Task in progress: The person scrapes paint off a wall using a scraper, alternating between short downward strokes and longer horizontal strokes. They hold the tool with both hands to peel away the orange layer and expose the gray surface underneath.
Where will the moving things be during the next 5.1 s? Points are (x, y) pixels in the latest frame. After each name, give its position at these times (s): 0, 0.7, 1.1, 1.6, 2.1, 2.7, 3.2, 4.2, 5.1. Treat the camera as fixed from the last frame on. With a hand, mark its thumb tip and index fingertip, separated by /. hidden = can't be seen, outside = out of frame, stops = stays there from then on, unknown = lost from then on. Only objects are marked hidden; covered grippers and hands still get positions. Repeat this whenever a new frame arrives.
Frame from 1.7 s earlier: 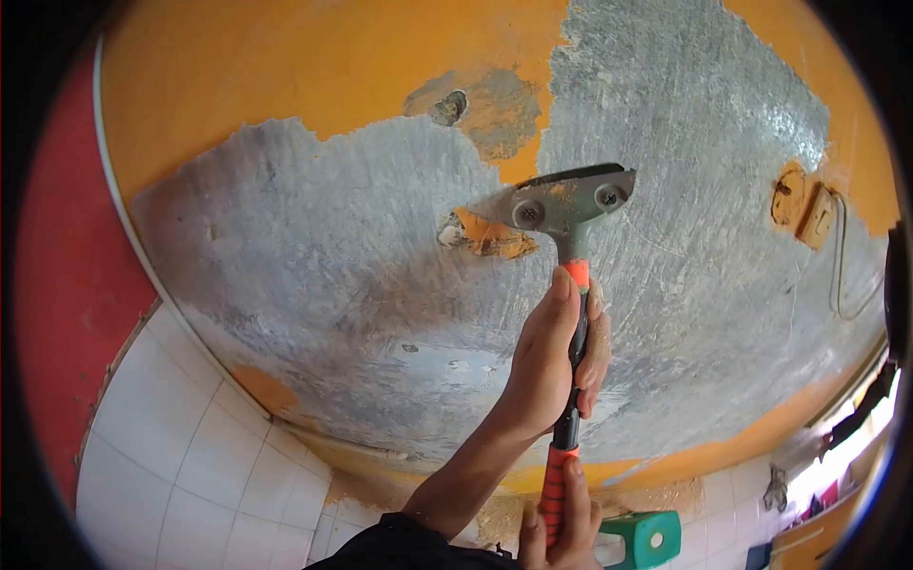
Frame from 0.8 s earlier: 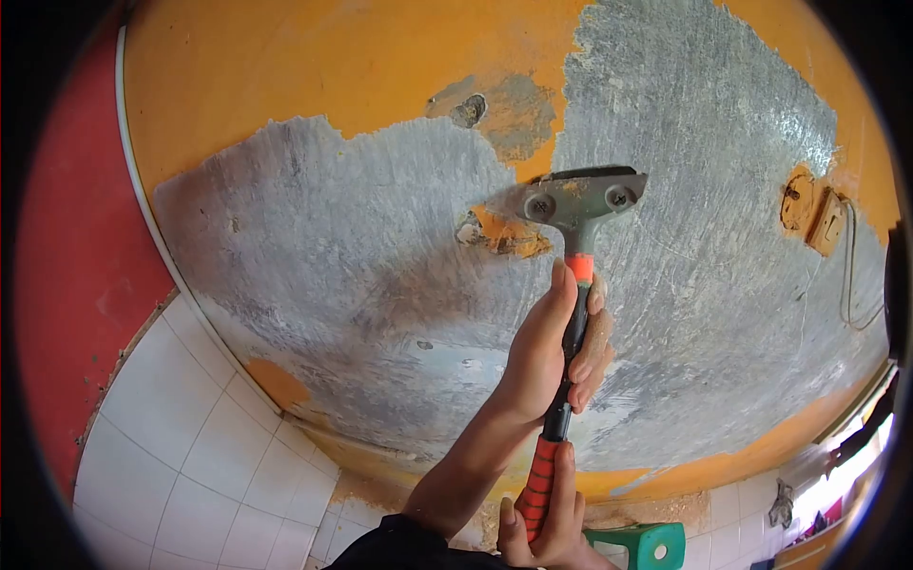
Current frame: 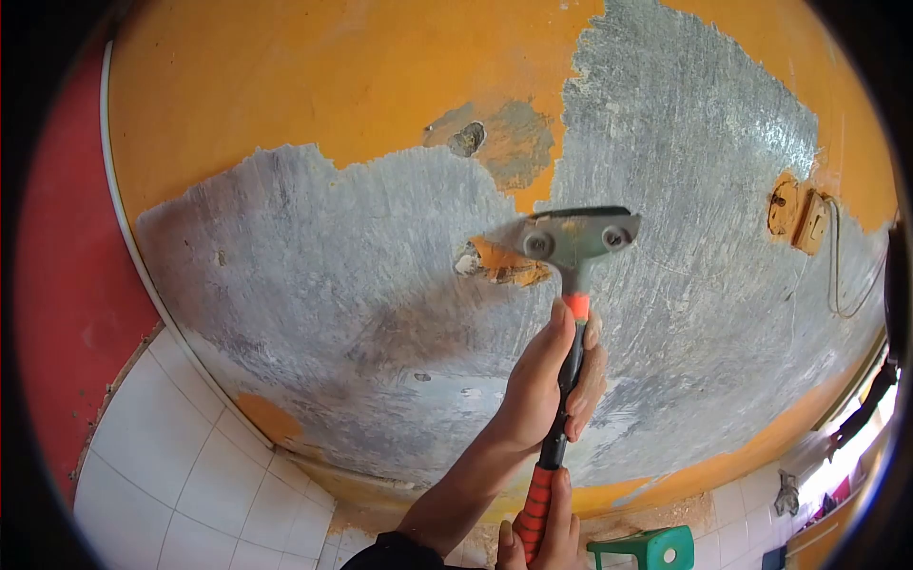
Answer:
paint scraper with orange and black handle: (571, 370) (575, 359) (577, 359) (586, 355) (594, 329) (595, 339) (587, 340) (598, 339) (601, 340)
left hand: (554, 299)/(594, 342) (557, 286)/(601, 329) (558, 271)/(607, 319) (565, 260)/(615, 309) (567, 237)/(623, 284) (566, 247)/(621, 289) (562, 250)/(615, 291) (574, 238)/(628, 284) (578, 234)/(636, 283)
right hand: (514, 528)/(566, 464) (505, 530)/(569, 469) (516, 527)/(574, 457) (533, 530)/(589, 448) (545, 525)/(607, 438) (552, 539)/(606, 450) (540, 537)/(587, 453) (546, 539)/(602, 450) (555, 539)/(623, 439)

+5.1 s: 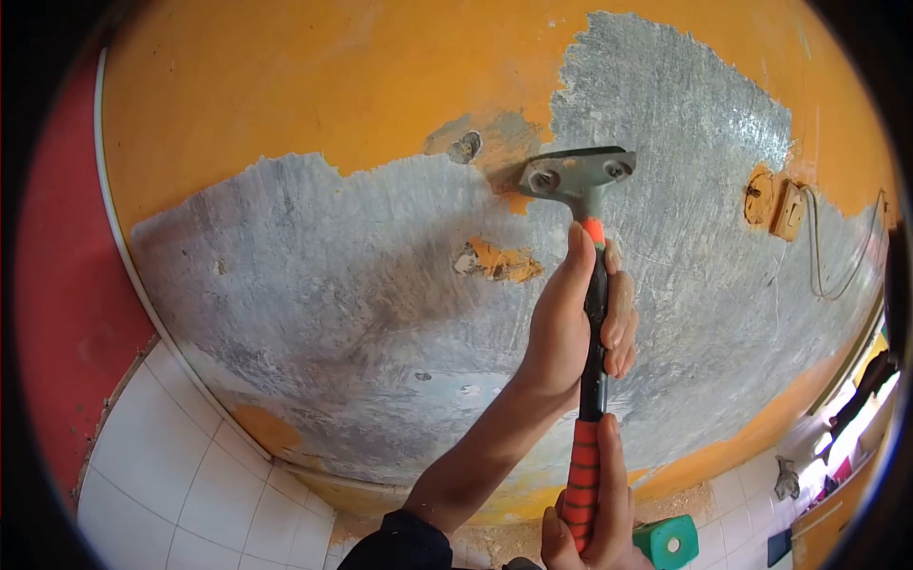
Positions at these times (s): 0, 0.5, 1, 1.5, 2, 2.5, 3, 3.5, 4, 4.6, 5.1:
paint scraper with orange and black handle: (595, 321) (602, 307) (603, 300) (599, 294) (595, 310) (556, 397) (523, 374) (513, 357) (515, 349) (523, 365) (519, 344)
left hand: (569, 229)/(623, 269) (571, 210)/(628, 246) (568, 195)/(627, 232) (569, 184)/(625, 224) (568, 210)/(623, 245) (559, 365)/(572, 384) (535, 336)/(532, 320) (495, 327)/(532, 333) (481, 318)/(530, 339) (493, 322)/(542, 342) (488, 304)/(539, 325)
right hand: (568, 512)/(622, 411) (560, 517)/(615, 410) (564, 508)/(625, 397) (558, 507)/(616, 396) (562, 499)/(611, 402) (544, 508)/(568, 462) (557, 487)/(527, 452) (529, 492)/(532, 438) (550, 506)/(542, 443) (571, 511)/(549, 446) (553, 504)/(549, 439)

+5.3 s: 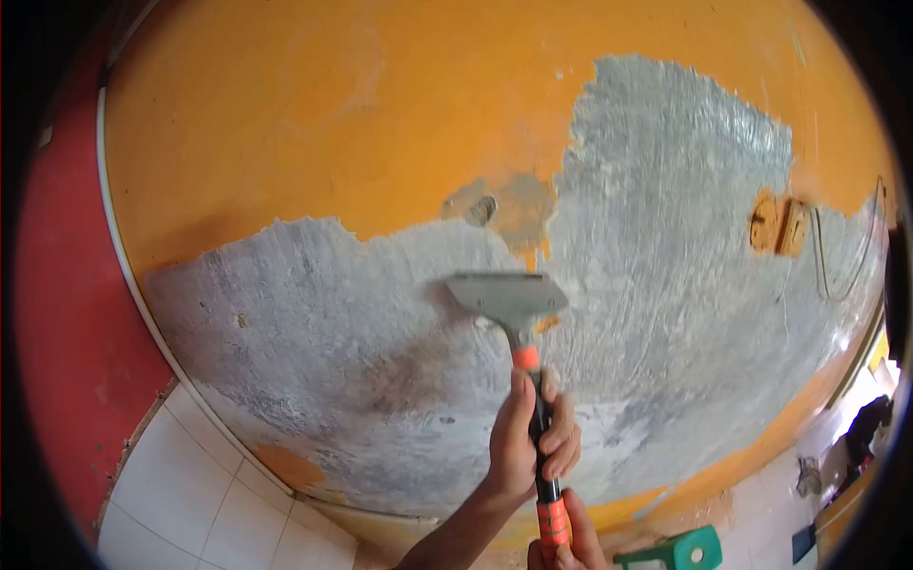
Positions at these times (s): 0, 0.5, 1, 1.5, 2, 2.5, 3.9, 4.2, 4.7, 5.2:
paint scraper with orange and black handle: (539, 413) (530, 420) (538, 413) (542, 407) (540, 405) (551, 385) (553, 377) (549, 383) (559, 361) (557, 354)
left hand: (512, 372)/(555, 395) (512, 366)/(551, 387) (514, 351)/(558, 371) (516, 362)/(557, 379) (517, 361)/(554, 377) (527, 345)/(565, 361) (532, 326)/(571, 338) (531, 329)/(573, 336) (538, 295)/(586, 305) (532, 284)/(581, 297)
right hand: (569, 551)/(565, 482) (554, 557)/(557, 494) (572, 555)/(561, 481) (574, 544)/(569, 474) (565, 540)/(566, 472) (594, 532)/(574, 470) (601, 532)/(572, 464) (595, 539)/(570, 466) (608, 525)/(588, 442) (597, 538)/(582, 445)

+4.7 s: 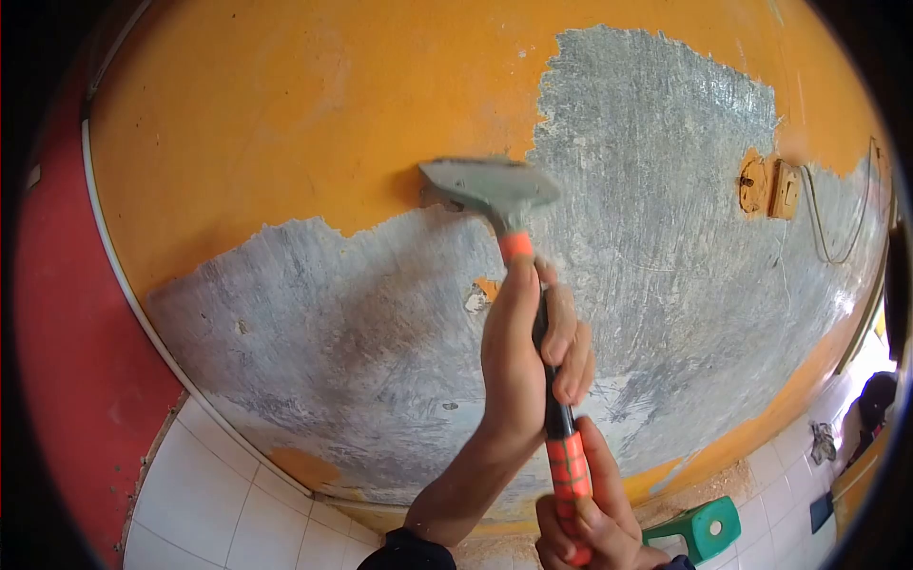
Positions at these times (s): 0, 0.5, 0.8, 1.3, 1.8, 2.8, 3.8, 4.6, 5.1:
paint scraper with orange and black handle: (541, 336) (537, 330) (538, 317) (544, 300) (553, 298) (582, 301) (612, 256) (543, 402) (532, 385)
left hand: (515, 272)/(563, 278) (507, 262)/(556, 271) (508, 246)/(556, 254) (518, 220)/(565, 227) (524, 200)/(571, 212) (530, 166)/(584, 204) (569, 125)/(605, 157) (519, 367)/(549, 378) (501, 343)/(541, 352)
right hand: (602, 502)/(582, 418) (592, 516)/(575, 420) (599, 507)/(573, 414) (612, 494)/(585, 389) (597, 509)/(593, 392) (667, 480)/(621, 368) (690, 466)/(655, 341) (571, 519)/(593, 475) (584, 516)/(593, 463)

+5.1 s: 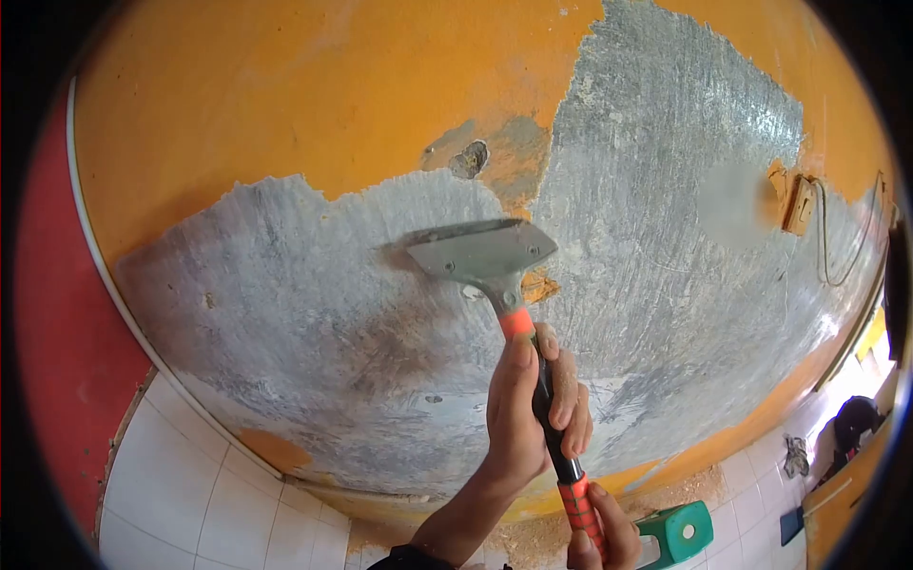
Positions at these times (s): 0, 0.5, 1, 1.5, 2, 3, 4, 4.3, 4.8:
paint scraper with orange and black handle: (541, 390) (535, 380) (539, 378) (539, 386) (547, 388) (530, 366) stops
left hand: (510, 341)/(555, 353) (514, 333)/(554, 339) (516, 330)/(555, 320) (527, 338)/(549, 326) (521, 323)/(548, 309) (500, 294)/(534, 281) (492, 301)/(524, 287) (488, 296)/(521, 283) (497, 301)/(529, 289)
right hand: (587, 535)/(601, 480) (573, 542)/(589, 484) (575, 542)/(589, 483) (592, 535)/(600, 482) (610, 524)/(617, 469) (601, 537)/(607, 469) (596, 531)/(602, 464) stops

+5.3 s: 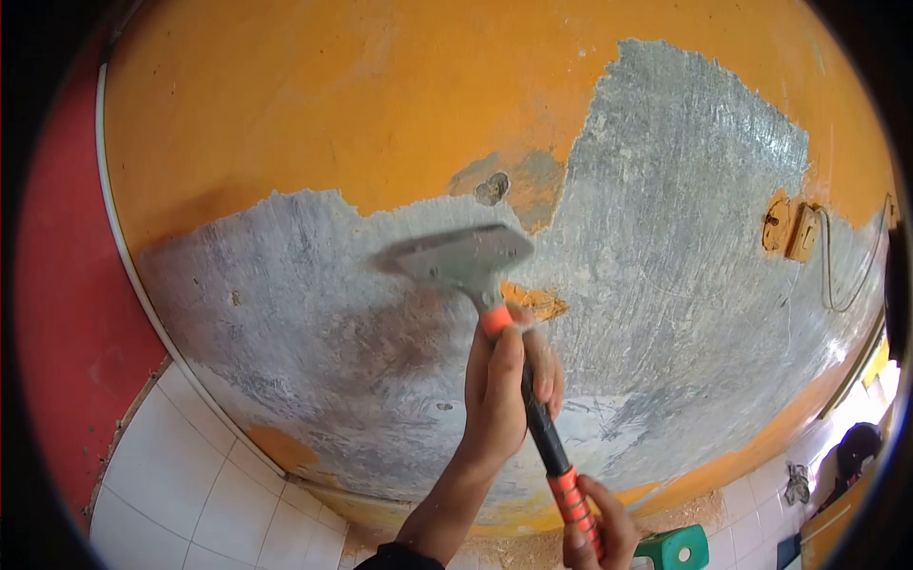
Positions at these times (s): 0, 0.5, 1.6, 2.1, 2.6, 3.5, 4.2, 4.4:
paint scraper with orange and black handle: (528, 388) (527, 388) (535, 392) (536, 380) (533, 370) (526, 370) (514, 369) (510, 413)
left hand: (509, 328)/(535, 319) (510, 328)/(539, 316) (523, 331)/(549, 322) (522, 322)/(545, 309) (515, 306)/(541, 291) (507, 309)/(537, 296) (501, 298)/(528, 290) (504, 356)/(528, 349)
right hand: (582, 526)/(594, 468) (570, 531)/(584, 475) (576, 541)/(587, 482) (581, 532)/(589, 473) (577, 526)/(590, 461) (573, 530)/(587, 466) (540, 529)/(564, 467) (517, 539)/(544, 490)

